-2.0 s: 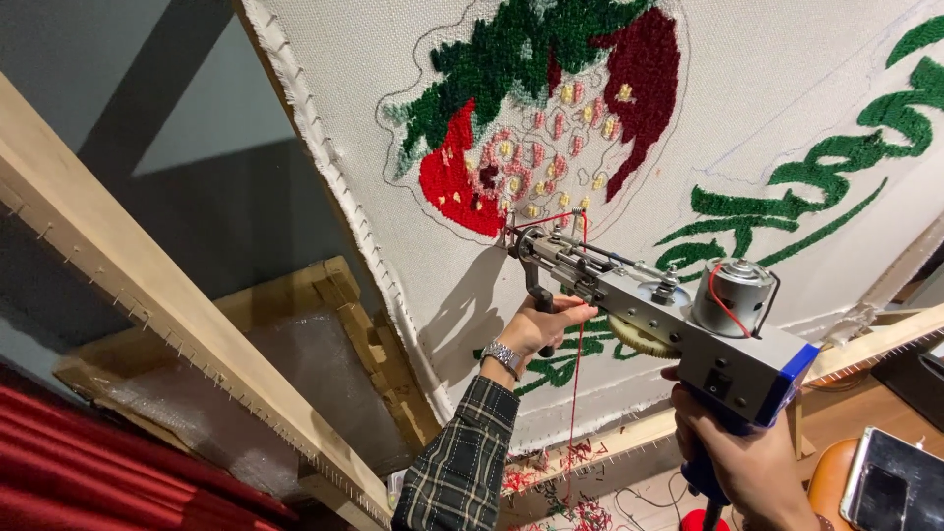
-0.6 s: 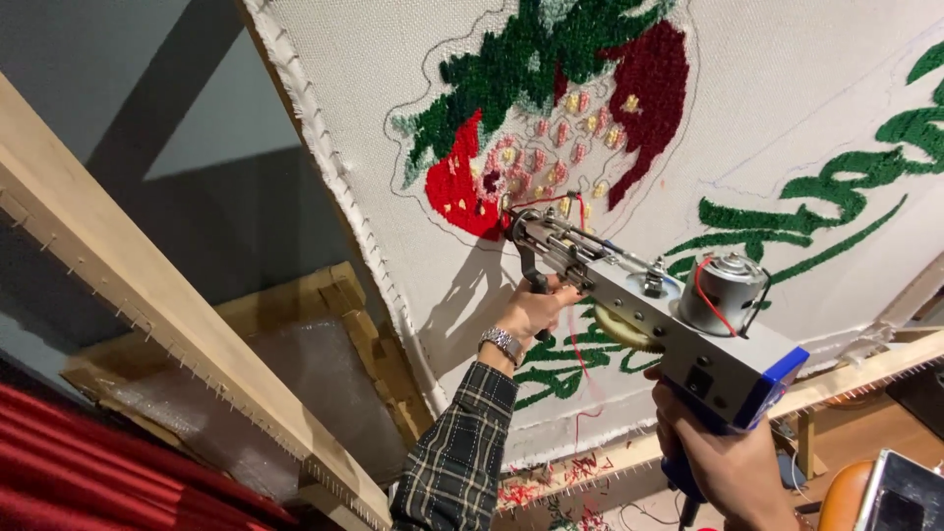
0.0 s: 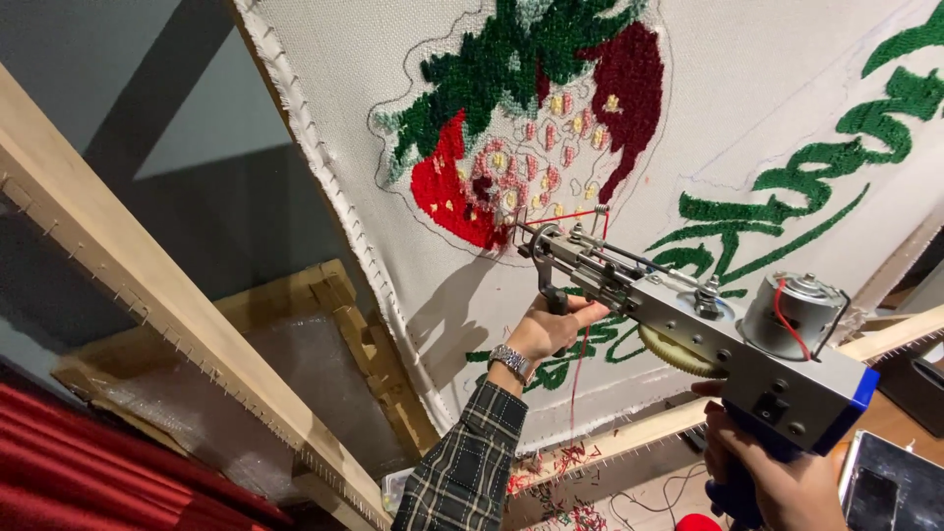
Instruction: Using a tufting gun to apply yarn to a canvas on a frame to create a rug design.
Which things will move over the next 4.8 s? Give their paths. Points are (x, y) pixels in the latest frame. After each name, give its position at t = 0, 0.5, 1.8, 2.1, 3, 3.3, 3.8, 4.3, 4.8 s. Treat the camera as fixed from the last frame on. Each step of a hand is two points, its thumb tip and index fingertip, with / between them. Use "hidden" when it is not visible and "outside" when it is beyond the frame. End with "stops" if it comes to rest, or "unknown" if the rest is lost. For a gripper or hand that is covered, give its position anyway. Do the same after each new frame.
silver and blue tufting gun: (723, 348) (712, 359) (648, 322) (644, 315) (659, 312) (666, 310) (727, 330) (736, 343) (707, 362)
left hand: (607, 306)/(593, 325) (606, 325)/(593, 337) (563, 294)/(547, 314) (561, 284)/(545, 305) (564, 274)/(557, 294) (572, 281)/(554, 296) (605, 295)/(578, 313) (608, 311)/(590, 313) (598, 332)/(594, 342)
right hand: (717, 422)/(695, 389) (716, 440)/(706, 420) (637, 381)/(628, 369) (635, 380)/(632, 363) (647, 362)/(640, 351) (650, 357)/(635, 344) (723, 392)/(699, 367) (735, 415)/(707, 384) (708, 429)/(689, 403)

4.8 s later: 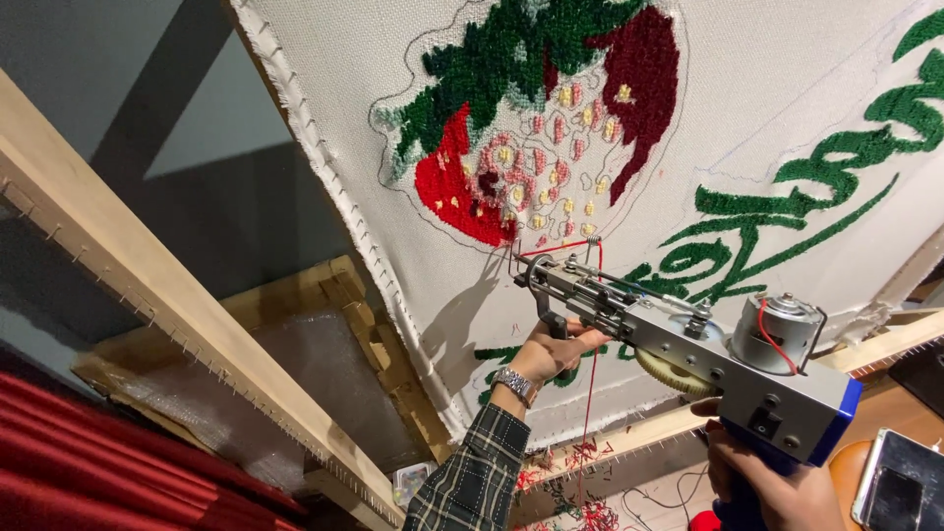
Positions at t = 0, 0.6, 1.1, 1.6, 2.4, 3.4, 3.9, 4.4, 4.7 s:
silver and blue tufting gun: (718, 367) (710, 370) (704, 366) (700, 359) (689, 348) (624, 339) (619, 348) (625, 353) (635, 343)
left hand: (605, 334)/(601, 343) (605, 329)/(570, 348) (600, 328)/(563, 347) (589, 323)/(563, 342) (592, 319)/(586, 329) (531, 292)/(534, 300) (513, 296)/(534, 287) (529, 299)/(530, 294) (517, 293)/(539, 287)
right hand: (718, 439)/(699, 410) (708, 430)/(697, 407) (708, 435)/(692, 413) (711, 442)/(707, 421) (687, 410)/(692, 410) (685, 398)/(682, 335) (688, 391)/(678, 341) (697, 409)/(674, 351) (712, 392)/(680, 358)

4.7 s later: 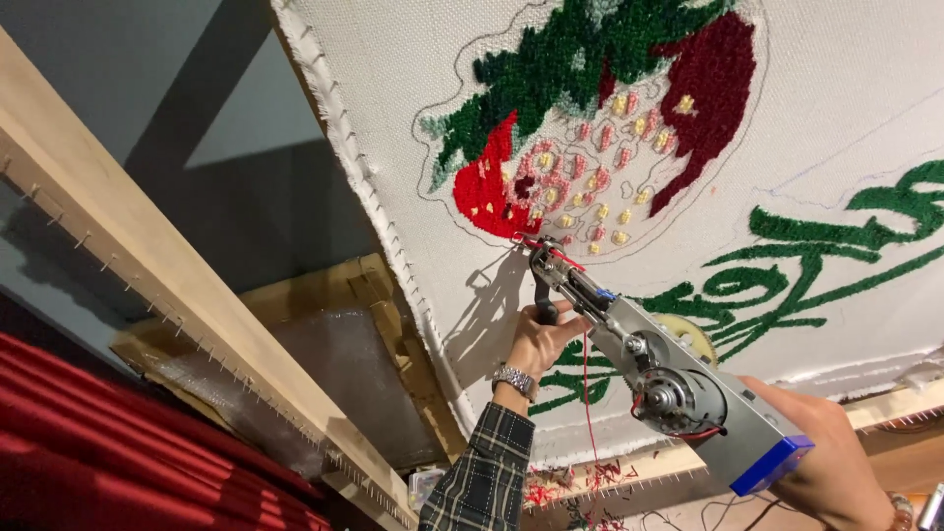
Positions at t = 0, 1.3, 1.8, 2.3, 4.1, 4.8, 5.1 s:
silver and blue tufting gun: (667, 372) (796, 368) (808, 376) (805, 380) hidden (814, 394) (810, 399)
left hand: (541, 305)/(566, 300) (652, 348)/(654, 337) (667, 368)/(666, 347) (671, 363)/(675, 351) (526, 253)/(523, 244) (530, 266)/(520, 249) (527, 261)/(520, 253)

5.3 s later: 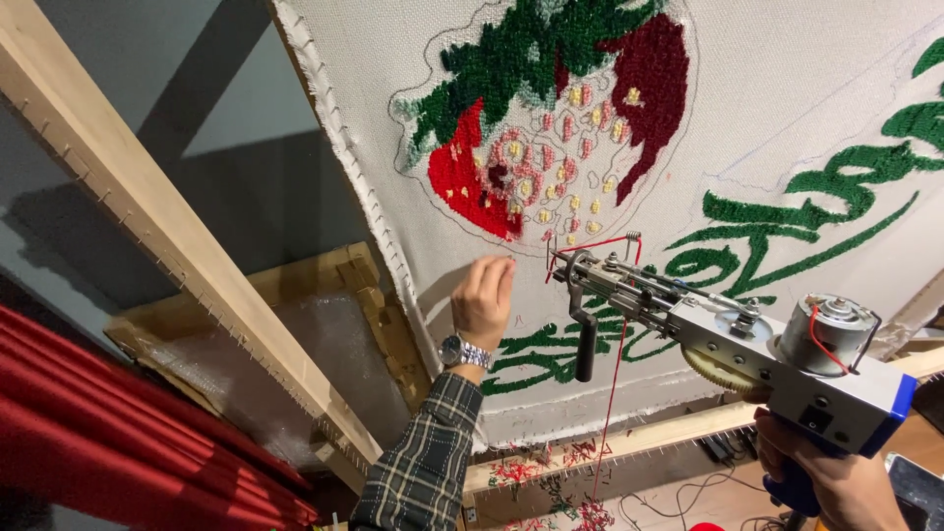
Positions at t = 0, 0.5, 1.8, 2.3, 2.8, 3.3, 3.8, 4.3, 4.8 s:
silver and blue tufting gun: (754, 361) (746, 359) (732, 348) (720, 334) (704, 325) (698, 318) (712, 327) (680, 305) (641, 314)
left hand: (515, 271)/(511, 264) (512, 253)/(504, 242) (613, 335)/(611, 333) (607, 327)/(609, 321) (605, 320)/(605, 315) (604, 318)/(603, 316) (608, 319)/(608, 319) (602, 303)/(597, 304) (579, 301)/(575, 307)
right hand: (758, 418)/(755, 417) (747, 419)/(762, 430) (729, 411)/(722, 398) (723, 401)/(712, 380) (708, 392)/(719, 403) (701, 388)/(704, 384) (713, 393)/(720, 396) (685, 376)/(709, 397) (696, 387)/(722, 381)

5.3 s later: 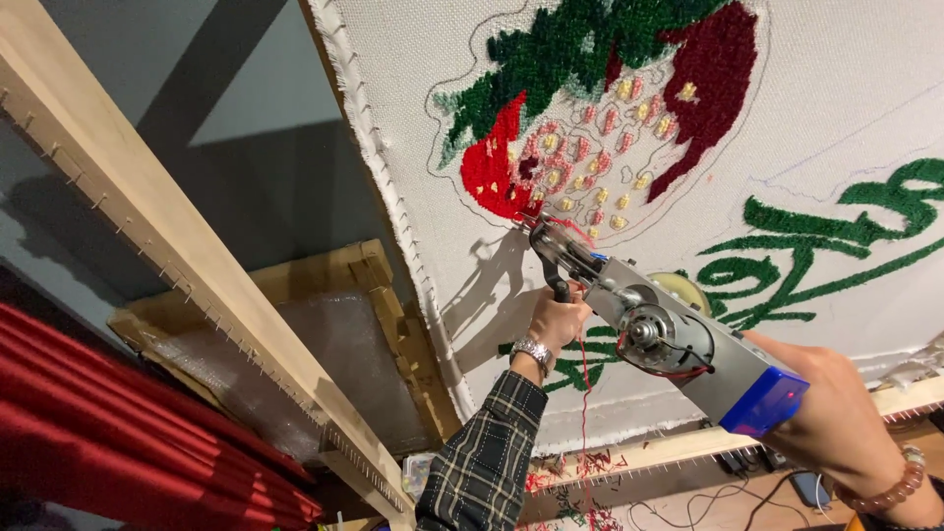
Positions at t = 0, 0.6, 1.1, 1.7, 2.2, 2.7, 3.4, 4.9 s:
silver and blue tufting gun: (664, 327) (690, 329) (791, 342) (763, 348) (762, 353) (748, 346) (747, 355) (679, 331)
left hand: (570, 293)/(567, 304) (607, 308)/(610, 301) (649, 338)/(641, 335) (649, 355)/(640, 330) (645, 350)/(647, 346) (645, 348)/(645, 340) (641, 338)/(640, 337) (602, 305)/(597, 298)
right hand: (741, 404)/(735, 379) (747, 413)/(757, 377) (794, 426)/(808, 411) (776, 428)/(798, 448) (775, 437)/(799, 453) (760, 426)/(776, 424) (751, 430)/(757, 423) (674, 401)/(676, 397)

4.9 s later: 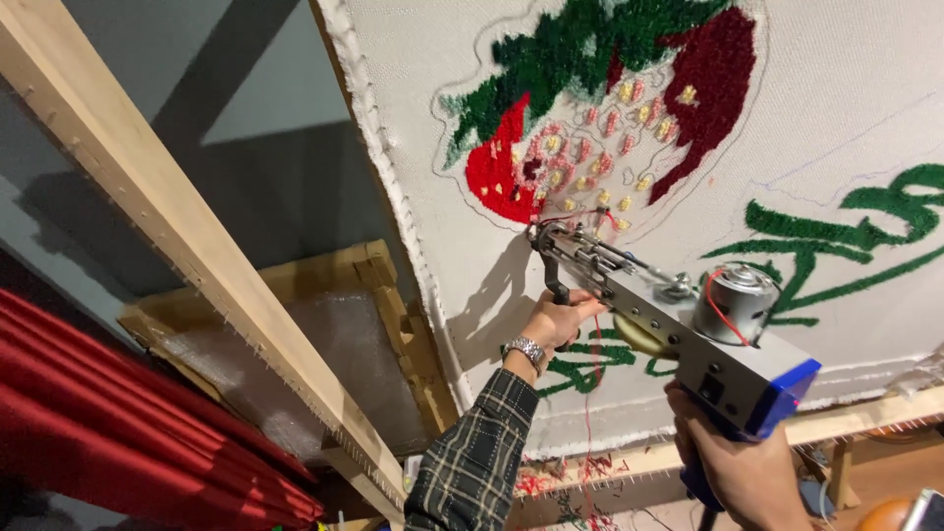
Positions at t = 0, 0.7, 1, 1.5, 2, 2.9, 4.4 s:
silver and blue tufting gun: (681, 327) (766, 376) (778, 382) (746, 369) (725, 348) (702, 345) (597, 383)
left hand: (606, 302)/(600, 295) (650, 338)/(647, 338) (658, 347)/(654, 347) (643, 346)/(639, 346) (632, 330)/(626, 330) (615, 312)/(607, 310) (449, 387)/(457, 384)
right hand: (676, 395)/(678, 392) (768, 457)/(750, 434) (780, 469)/(758, 439) (753, 451)/(734, 429) (726, 425)/(714, 405) (702, 412)/(688, 396) (760, 314)/(646, 310)

